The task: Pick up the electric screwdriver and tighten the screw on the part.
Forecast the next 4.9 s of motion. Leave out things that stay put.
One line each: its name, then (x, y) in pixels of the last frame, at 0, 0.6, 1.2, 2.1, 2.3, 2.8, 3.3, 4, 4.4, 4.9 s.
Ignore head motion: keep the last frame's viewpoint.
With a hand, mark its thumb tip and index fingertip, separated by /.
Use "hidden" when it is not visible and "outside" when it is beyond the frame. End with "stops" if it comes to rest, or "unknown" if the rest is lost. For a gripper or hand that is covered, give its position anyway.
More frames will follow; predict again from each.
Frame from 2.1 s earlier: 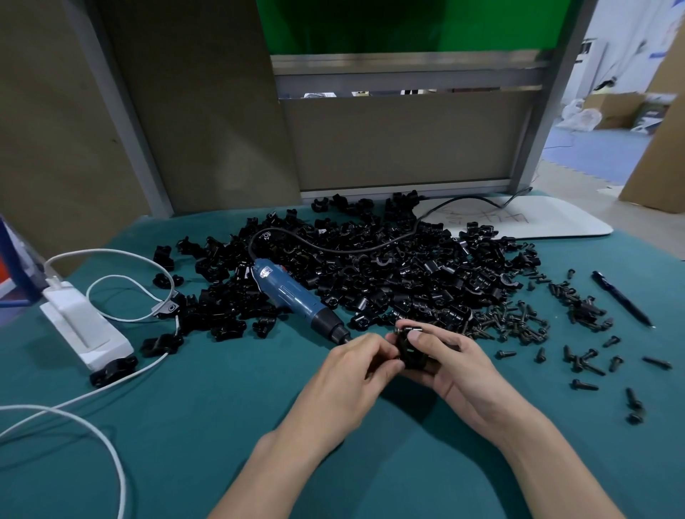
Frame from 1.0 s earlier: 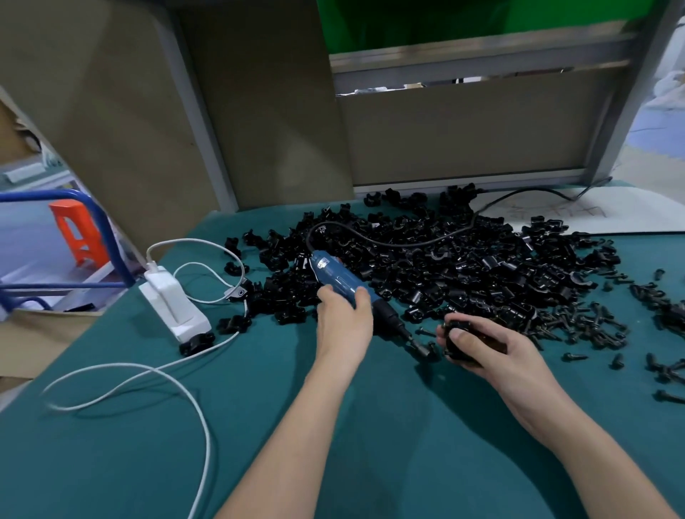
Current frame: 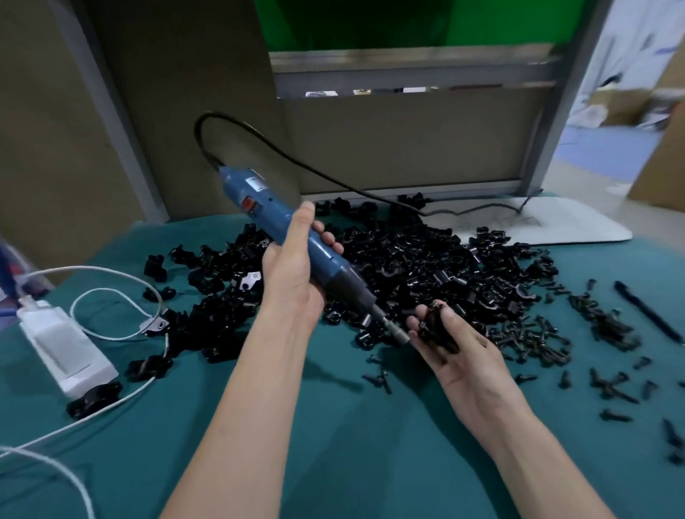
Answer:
blue electric screwdriver: (305, 244) (305, 261) (310, 275) (313, 272) (313, 272) (315, 269) (313, 270) (288, 292) (299, 289) (303, 296)
left hand: (318, 206)/(316, 222) (315, 230)/(311, 246) (320, 247)/(316, 258) (327, 248)/(320, 257) (327, 249)/(322, 258) (331, 244)/(325, 254) (330, 246)/(323, 253) (286, 264)/(280, 273) (296, 262)/(292, 272) (299, 269)/(295, 278)
right hand: (442, 312)/(427, 306) (429, 321)/(416, 310) (437, 320)/(423, 309) (437, 319)/(422, 312) (437, 320)/(421, 311) (440, 318)/(421, 312) (437, 323)/(423, 316) (427, 320)/(424, 297) (415, 331)/(410, 306) (412, 329)/(406, 311)

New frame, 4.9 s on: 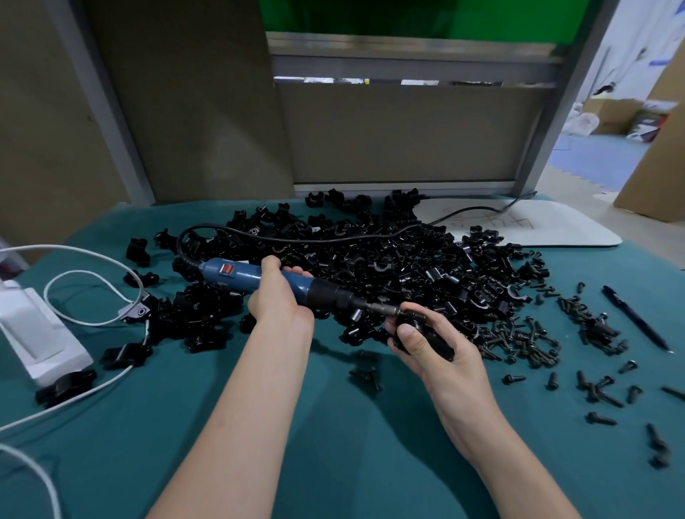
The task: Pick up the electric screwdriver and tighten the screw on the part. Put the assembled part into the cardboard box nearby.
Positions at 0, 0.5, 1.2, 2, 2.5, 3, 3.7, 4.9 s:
blue electric screwdriver: (292, 287) (293, 284) (298, 285) (278, 294) stops
black clamp assembly with screws: (422, 333) (422, 334) (422, 334) (430, 345) (442, 374) outside hidden hidden
left hand: (289, 259)/(285, 269) (291, 258)/(288, 268) (296, 260)/(293, 269) (264, 262)/(261, 270) (438, 353)/(434, 354) outside outside/(684, 428) (398, 334)/(385, 316)
right hand: (404, 326)/(398, 307) (403, 325)/(397, 306) (406, 330)/(401, 307) (451, 311)/(418, 310) (453, 339)/(436, 329) outside outside (440, 335)/(453, 314)

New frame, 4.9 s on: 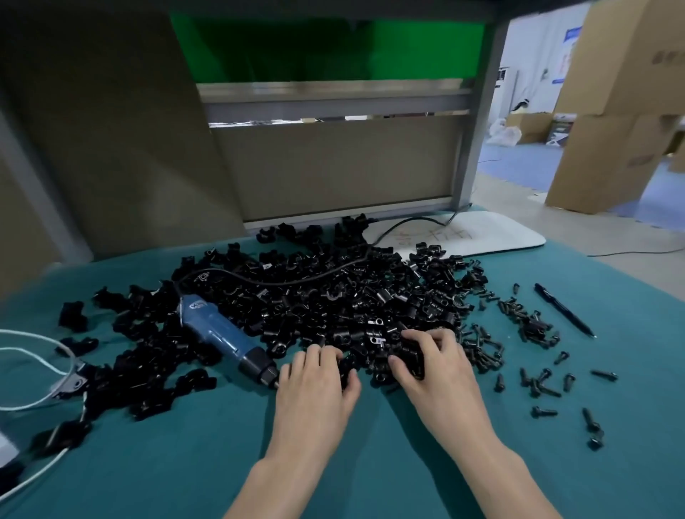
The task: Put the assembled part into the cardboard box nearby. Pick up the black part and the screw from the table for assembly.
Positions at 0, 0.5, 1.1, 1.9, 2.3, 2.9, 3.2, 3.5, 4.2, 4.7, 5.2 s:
black clamp half: (344, 367) (309, 339) (210, 363) (11, 445) (0, 448) (3, 435) (94, 389) (193, 385) (257, 395) (274, 406) (279, 406)
black clamp piece: (411, 358) (407, 364) (285, 350) (149, 411) (166, 448) stops
black clamp base: hidden hidden hidden hidden hidden (143, 380) (199, 371) (310, 412) (312, 409) (304, 422) (302, 413)
left hand: (353, 362)/(340, 345) (323, 346)/(307, 332) (216, 353)/(218, 345) (11, 451)/(11, 425) (11, 451)/(25, 433) (11, 428)/(43, 426) (104, 384)/(122, 377) (204, 385)/(208, 386) (265, 406)/(263, 367) (280, 421)/(283, 379) (290, 423)/(287, 379)
right hand: (393, 356)/(404, 332) (393, 360)/(399, 330) (283, 345)/(277, 308) (160, 414)/(153, 389) (177, 362)/(158, 354) (139, 388)/(141, 355) (162, 392)/(165, 353) (278, 447)/(287, 391) (302, 400)/(293, 372) (287, 414)/(284, 382) (285, 408)/(282, 378)

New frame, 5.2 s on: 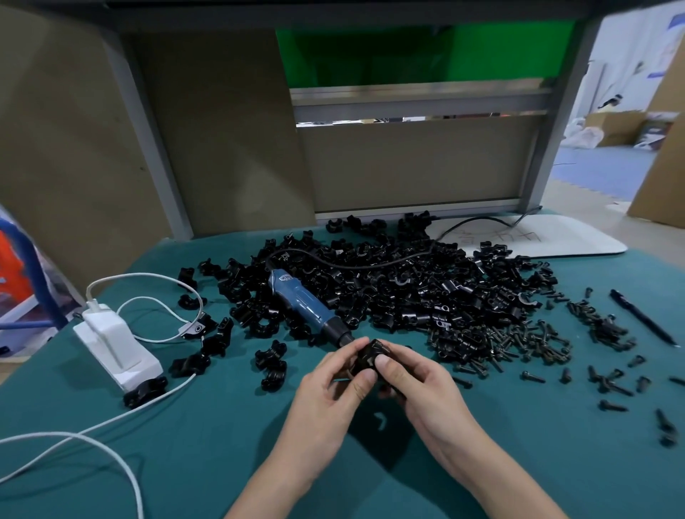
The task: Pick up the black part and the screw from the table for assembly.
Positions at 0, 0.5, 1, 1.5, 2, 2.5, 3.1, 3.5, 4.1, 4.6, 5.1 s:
black clamp half: (366, 357) (400, 349) (542, 341) (494, 355) (455, 379) (453, 383) (450, 386) (452, 383) (452, 385) (450, 389) (457, 383)
black clamp base: (385, 366) (411, 347) (555, 350) (508, 362) (478, 382) (476, 386) (474, 389) (475, 386) (474, 387) (471, 391) (480, 386)
dark screw: hidden hidden hidden (456, 344) (436, 368) (439, 372) (438, 372) (440, 370) (439, 370) hidden hidden
left hand: (375, 372)/(372, 338) (381, 374)/(367, 335) (441, 366)/(459, 347) (456, 346)/(455, 345) (433, 367)/(434, 359) (437, 367)/(439, 372) (439, 364)/(437, 381) (437, 358)/(437, 370) (437, 370)/(437, 370) (435, 375)/(433, 383) (440, 371)/(439, 368)
right hand: (376, 356)/(366, 338) (410, 342)/(401, 324) (564, 337)/(537, 332) (506, 351)/(498, 333) (456, 382)/(448, 356) (449, 392)/(441, 365) (445, 395)/(437, 368) (449, 394)/(442, 365) (448, 395)/(439, 368) (443, 396)/(433, 371) (448, 386)/(441, 360)

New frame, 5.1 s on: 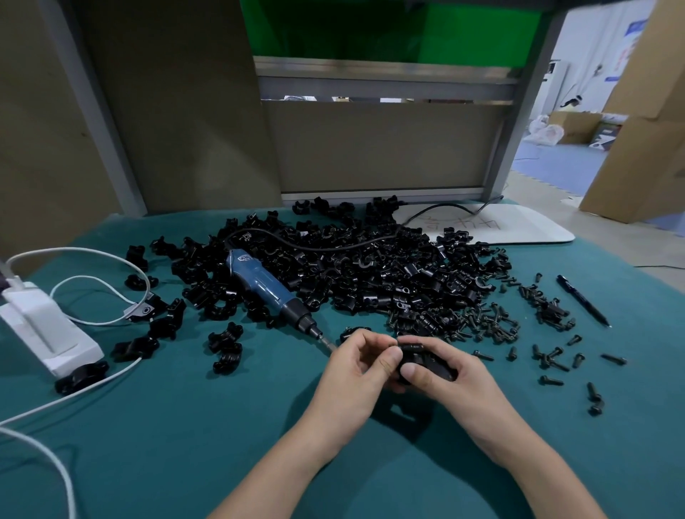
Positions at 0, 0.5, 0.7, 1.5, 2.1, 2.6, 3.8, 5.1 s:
black clamp half: (410, 362) (408, 363) (406, 363) (460, 334) (443, 340) (429, 348) stops
black clamp base: (431, 364) (430, 366) (428, 367) (472, 343) (457, 349) (442, 356) stops
dark screw: hidden hidden hidden hidden (404, 329) (418, 339) (418, 346) (415, 339)
left hand: (396, 350)/(395, 348) (392, 343)/(395, 366) (393, 349)/(393, 361) (372, 314)/(395, 296) (399, 327)/(402, 318) (416, 339)/(421, 334) (420, 348)/(421, 340) (419, 341)/(417, 328)
right hand: (400, 364)/(396, 340) (398, 374)/(394, 345) (396, 372)/(391, 348) (469, 323)/(444, 318) (450, 328)/(425, 326) (437, 332)/(411, 335) (434, 337)/(412, 330) (429, 339)/(410, 331)

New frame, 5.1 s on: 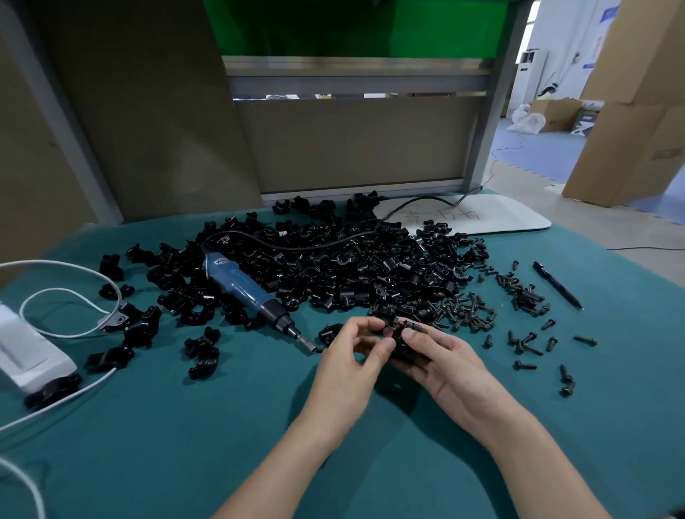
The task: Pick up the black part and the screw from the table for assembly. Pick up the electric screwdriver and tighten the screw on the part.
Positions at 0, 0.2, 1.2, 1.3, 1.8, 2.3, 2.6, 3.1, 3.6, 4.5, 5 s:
blue electric screwdriver: (256, 297) (256, 297) (256, 297) (256, 297) (256, 297) (256, 297) (256, 297) (256, 297) (256, 297) (280, 230) (273, 269)
black clamp half: (402, 341) (403, 342) (401, 341) (401, 342) (402, 340) (395, 339) (386, 351) (387, 350) (404, 336) (379, 304) (375, 300)
black clamp base: (413, 350) (414, 350) (412, 350) (412, 350) (413, 349) (406, 347) (406, 354) (406, 353) (415, 343) (391, 304) (389, 302)
left hand: (392, 334)/(389, 321) (394, 347)/(396, 323) (393, 342)/(392, 326) (391, 349)/(395, 325) (395, 349)/(397, 324) (386, 333)/(383, 313) (374, 323)/(376, 322) (375, 329)/(374, 327) (274, 294)/(252, 288) (283, 196)/(282, 206) (271, 241)/(270, 252)
right hand: (402, 332)/(384, 325) (403, 331)/(387, 323) (399, 334)/(384, 326) (400, 333)/(386, 325) (400, 332)/(385, 323) (397, 339)/(382, 325) (376, 354)/(372, 330) (377, 354)/(373, 328) (409, 327)/(393, 321) (372, 299)/(368, 284) (363, 296)/(364, 289)

